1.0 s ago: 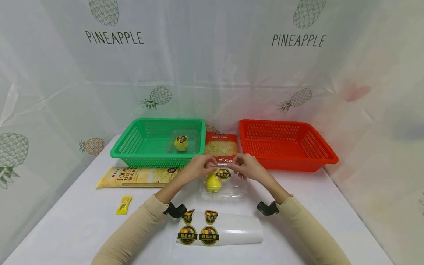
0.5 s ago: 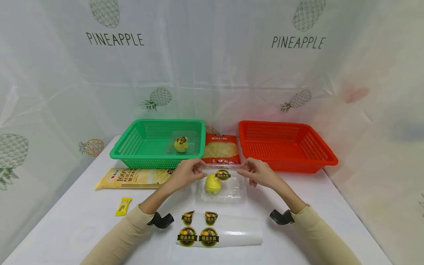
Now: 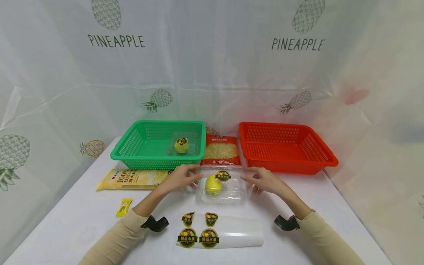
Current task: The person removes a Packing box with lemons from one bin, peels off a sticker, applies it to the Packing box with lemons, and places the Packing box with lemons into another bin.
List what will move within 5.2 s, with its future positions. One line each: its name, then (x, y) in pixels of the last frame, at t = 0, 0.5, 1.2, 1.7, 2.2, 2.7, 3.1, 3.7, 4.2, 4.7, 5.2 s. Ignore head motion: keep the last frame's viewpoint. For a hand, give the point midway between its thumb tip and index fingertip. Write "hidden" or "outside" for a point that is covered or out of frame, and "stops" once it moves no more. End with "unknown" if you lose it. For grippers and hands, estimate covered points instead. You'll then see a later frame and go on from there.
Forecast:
clear plastic box with a lemon: (221, 185) (222, 185) (223, 182) (219, 169) (205, 158) (189, 156) (177, 153) (160, 138) (155, 136) (155, 138) (153, 140)
left hand: (202, 173) (201, 173) (200, 167) (195, 157) (178, 147) (163, 146) (153, 145) (139, 138) (136, 138) (138, 140) (136, 143)
right hand: (245, 176) (244, 178) (247, 173) (243, 163) (228, 154) (209, 144) (197, 136) (177, 137) (165, 141) (165, 140) (163, 144)

